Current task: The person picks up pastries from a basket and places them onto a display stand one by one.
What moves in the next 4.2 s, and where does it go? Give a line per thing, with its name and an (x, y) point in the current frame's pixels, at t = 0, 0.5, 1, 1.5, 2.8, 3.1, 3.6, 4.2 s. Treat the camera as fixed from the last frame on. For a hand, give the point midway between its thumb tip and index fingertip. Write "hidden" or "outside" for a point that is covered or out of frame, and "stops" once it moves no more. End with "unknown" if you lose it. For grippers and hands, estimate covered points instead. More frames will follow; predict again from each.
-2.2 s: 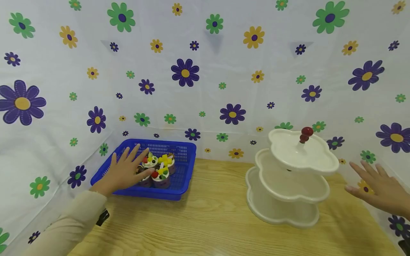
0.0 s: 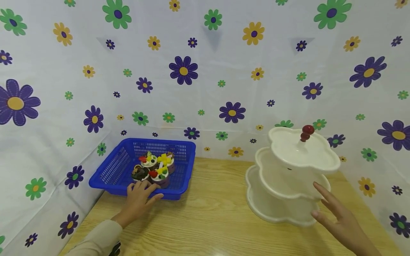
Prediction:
blue plastic basket: (146, 168) (157, 170) (178, 172) (199, 174) (204, 175) stops
strawberry and pretzel topped cake cup: (160, 176) (172, 178) (191, 181) (211, 183) (216, 184) stops
chocolate topped cake cup: (140, 174) (153, 177) (172, 180) (191, 182) (197, 183) stops
yellow mango topped cake cup: (166, 161) (176, 163) (195, 165) (213, 167) (218, 166) stops
left hand: (164, 190) (180, 192) (201, 195) (221, 199) (197, 197) (192, 196) stops
right hand: (309, 195) (303, 197) (295, 198) (292, 197) (285, 196) (269, 191) (235, 173) (221, 175)

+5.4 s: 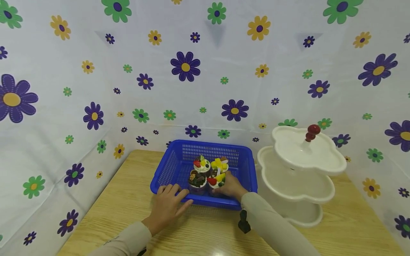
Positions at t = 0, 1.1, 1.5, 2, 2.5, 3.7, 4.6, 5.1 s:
strawberry and pretzel topped cake cup: (217, 183) (220, 177) (226, 165) (248, 150) (279, 138) (301, 145) stops
right hand: (219, 180) (221, 174) (228, 161) (249, 147) (282, 136) (304, 143) stops

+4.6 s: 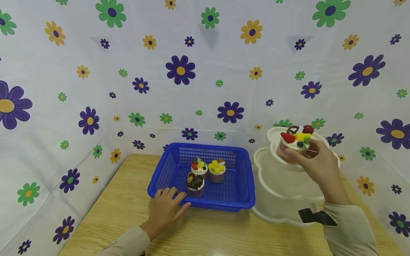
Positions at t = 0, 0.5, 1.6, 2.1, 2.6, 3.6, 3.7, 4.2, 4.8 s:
right hand: (295, 144) (296, 144) (268, 140) (212, 168) (201, 180) (198, 182) (198, 182) (198, 182) (201, 177)

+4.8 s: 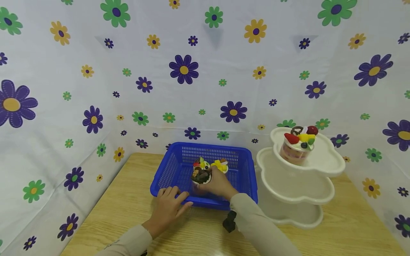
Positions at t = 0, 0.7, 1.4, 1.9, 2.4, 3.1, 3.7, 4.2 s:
chocolate topped cake cup: (202, 180) (223, 168) (256, 179) (273, 186) (279, 186) (286, 181) stops
right hand: (204, 177) (225, 165) (257, 175) (275, 182) (281, 183) (288, 176) stops

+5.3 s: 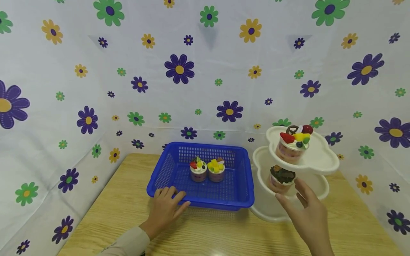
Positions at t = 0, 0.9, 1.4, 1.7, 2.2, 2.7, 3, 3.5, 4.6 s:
yellow mango topped cake cup: (216, 170) (216, 170) (216, 170) (216, 170) (216, 170) (216, 169) (219, 168) (213, 153) (236, 159)
right hand: (284, 183) (220, 144) (223, 157) (220, 164) (217, 168) (218, 167) (219, 164) (214, 151) (239, 154)

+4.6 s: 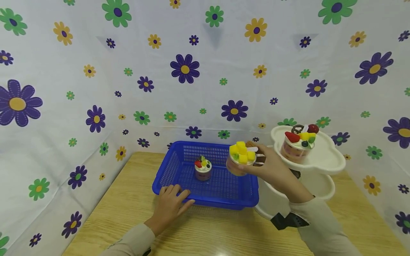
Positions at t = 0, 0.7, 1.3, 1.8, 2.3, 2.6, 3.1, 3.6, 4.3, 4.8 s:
yellow mango topped cake cup: (241, 158) (277, 183) (306, 194) (323, 192) (324, 183) (322, 182) (320, 182) stops
right hand: (243, 153) (278, 177) (310, 187) (326, 185) (326, 175) (322, 172) (318, 175) (321, 177) (323, 178) (330, 190)

